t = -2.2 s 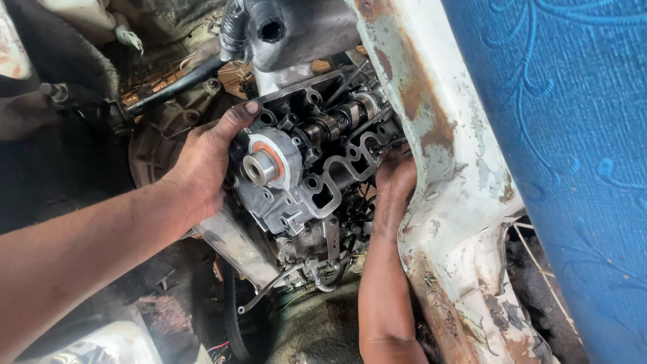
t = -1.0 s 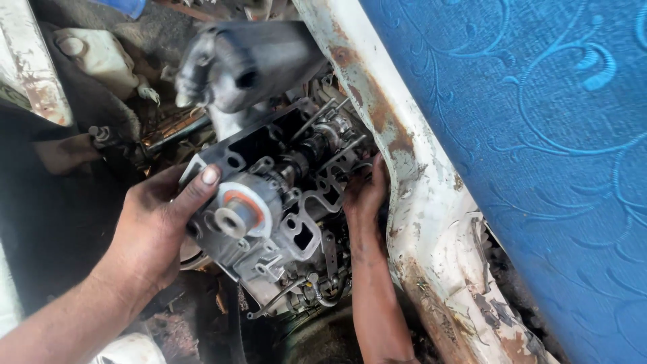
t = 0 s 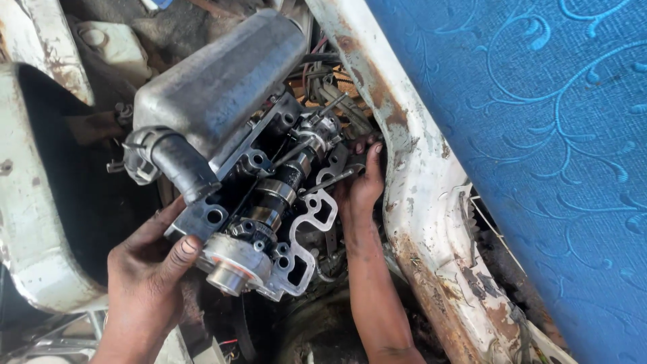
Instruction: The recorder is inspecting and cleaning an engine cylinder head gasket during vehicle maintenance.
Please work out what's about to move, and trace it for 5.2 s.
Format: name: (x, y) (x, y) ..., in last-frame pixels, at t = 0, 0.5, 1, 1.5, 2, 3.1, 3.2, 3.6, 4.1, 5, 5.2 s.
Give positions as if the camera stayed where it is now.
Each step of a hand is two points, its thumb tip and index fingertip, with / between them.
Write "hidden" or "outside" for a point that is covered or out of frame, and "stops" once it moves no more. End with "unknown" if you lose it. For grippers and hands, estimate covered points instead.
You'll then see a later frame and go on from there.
aluminium cylinder head with intake manifold: (253, 167) (269, 168) (265, 175) (258, 182) (255, 189) (213, 333) outside outside outside outside outside
left hand: (196, 239)/(186, 201) (216, 239)/(197, 195) (215, 245)/(190, 202) (201, 251)/(177, 204) (196, 276)/(184, 237) unknown
right hand: (379, 145)/(367, 142) (387, 155)/(377, 151) (372, 154)/(366, 141) (352, 157)/(360, 148) (341, 167)/(360, 157) (374, 287)/(386, 271) (387, 335)/(403, 317) outside outside outside outside

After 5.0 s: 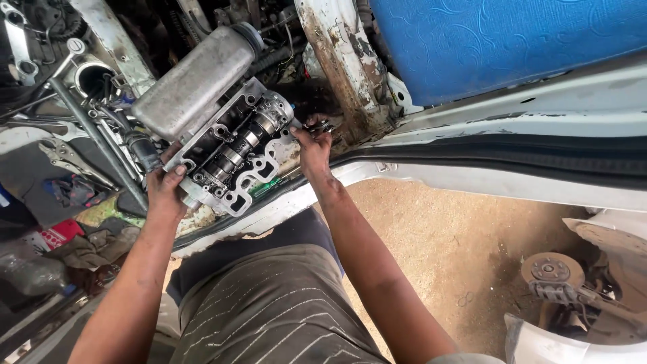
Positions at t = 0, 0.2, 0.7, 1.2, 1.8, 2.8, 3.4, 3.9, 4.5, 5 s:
aluminium cylinder head with intake manifold: (219, 131) (217, 132) (215, 128) (224, 128) (227, 133) (234, 129) (237, 130) (232, 131) (228, 136) (218, 137)
left hand: (184, 173)/(180, 143) (182, 169)/(182, 143) (179, 165)/(180, 143) (166, 184)/(167, 170) (201, 98)/(157, 53) (230, 115)/(187, 46) (228, 116)/(186, 47) (225, 119)/(185, 52) (226, 113)/(177, 56) (203, 93)/(176, 67)
right hand: (294, 130)/(309, 122) (291, 129)/(305, 122) (289, 126)/(306, 121) (296, 126)/(313, 128) (297, 131)/(311, 127) (336, 238)/(330, 239) (346, 239)/(339, 232) (341, 231)/(338, 229) (275, 107)/(268, 73) (194, 80)/(192, 57)

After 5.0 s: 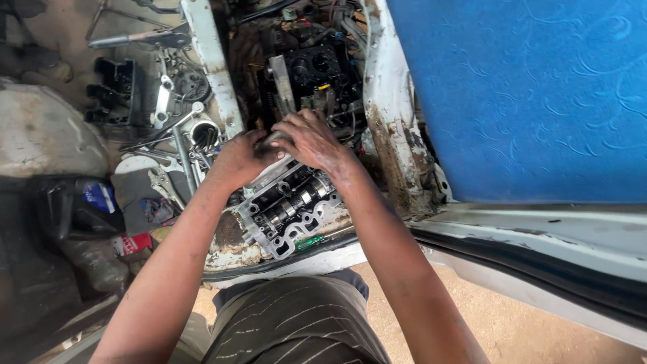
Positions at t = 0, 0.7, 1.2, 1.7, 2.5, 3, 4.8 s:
aluminium cylinder head with intake manifold: (282, 190) (278, 186) (285, 178) (281, 182) (292, 186) (298, 179) (291, 159)
dark patterned rag: hidden hidden (216, 190) (197, 186) (211, 160) (211, 67) hidden
left hand: (281, 155)/(264, 133) (220, 196)/(205, 185) (226, 198)/(216, 189) (198, 186)/(195, 176) (222, 166)/(209, 134) (197, 66)/(198, 37) unknown
right hand: (275, 144)/(277, 126) (278, 148)/(279, 130) (278, 152)/(280, 133) (274, 152)/(277, 134) (303, 131)/(302, 115) (333, 141)/(329, 120) (369, 169)/(381, 146)

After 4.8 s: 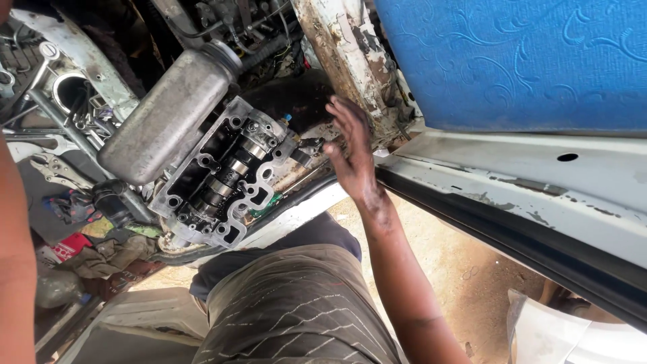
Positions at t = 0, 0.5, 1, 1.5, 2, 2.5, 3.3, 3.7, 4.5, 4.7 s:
dark patterned rag: hidden hidden (29, 195) (58, 133) outside outside (18, 6) (19, 8) (24, 21) (23, 19)
right hand: (324, 143)/(335, 106) (323, 201)/(337, 159) (324, 243)/(327, 199) (224, 209)/(199, 163) outside outside (258, 1)/outside outside outside outside

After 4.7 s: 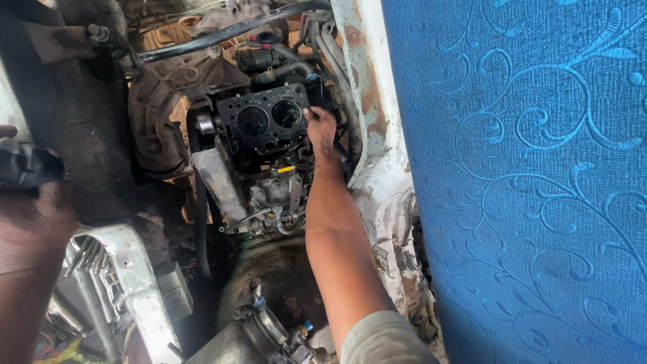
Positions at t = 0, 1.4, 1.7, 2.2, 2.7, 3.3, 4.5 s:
black metal head gasket: (267, 117) (274, 106) (282, 98) (263, 119) (250, 180) outside hidden
dark patterned rag: (28, 166) (32, 167) (45, 158) (45, 133) (94, 202) (208, 219) (234, 216)
left hand: (51, 177)/(28, 155) (58, 168)/(33, 151) (60, 177)/(40, 156) (65, 167)/(35, 135) (130, 206)/(119, 193) (211, 204)/(250, 189) (217, 224)/(258, 193)
right hand: (305, 110)/(310, 108) (315, 106)/(311, 106) (321, 110)/(319, 109) (313, 127)/(308, 128) (321, 147)/(318, 147) (336, 183)/(330, 178) (228, 265)/(232, 217)

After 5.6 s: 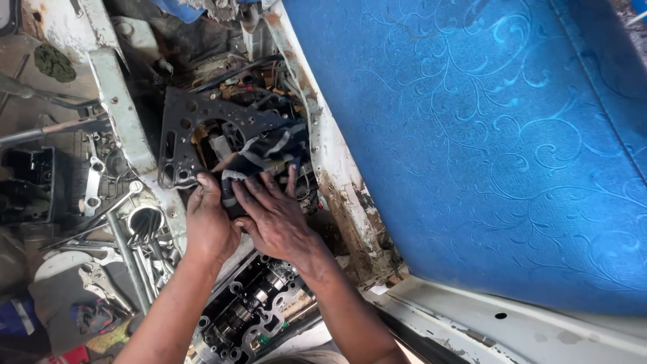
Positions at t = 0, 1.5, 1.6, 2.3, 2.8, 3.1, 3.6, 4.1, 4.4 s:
black metal head gasket: (224, 140) (218, 257) (214, 257) (265, 255) (228, 281) (271, 253) (214, 237) (246, 309) (244, 334)
dark patterned rag: (253, 167) (291, 269) (296, 271) (294, 276) (271, 292) (286, 267) (237, 279) (246, 233) (247, 280)
left hand: (202, 177)/(234, 165) (180, 262)/(210, 274) (172, 263)/(203, 274) (213, 276)/(257, 260) (224, 281)/(234, 273) (158, 275)/(204, 253) (188, 256)/(224, 201) (220, 228)/(253, 211) (204, 241)/(260, 222)
right hand: (238, 220)/(237, 182) (278, 284)/(283, 246) (286, 282)/(290, 249) (322, 271)/(296, 258) (320, 274)/(286, 253) (331, 290)/(314, 247) outside/(193, 327) (220, 270)/(210, 222) (248, 311)/(221, 313)

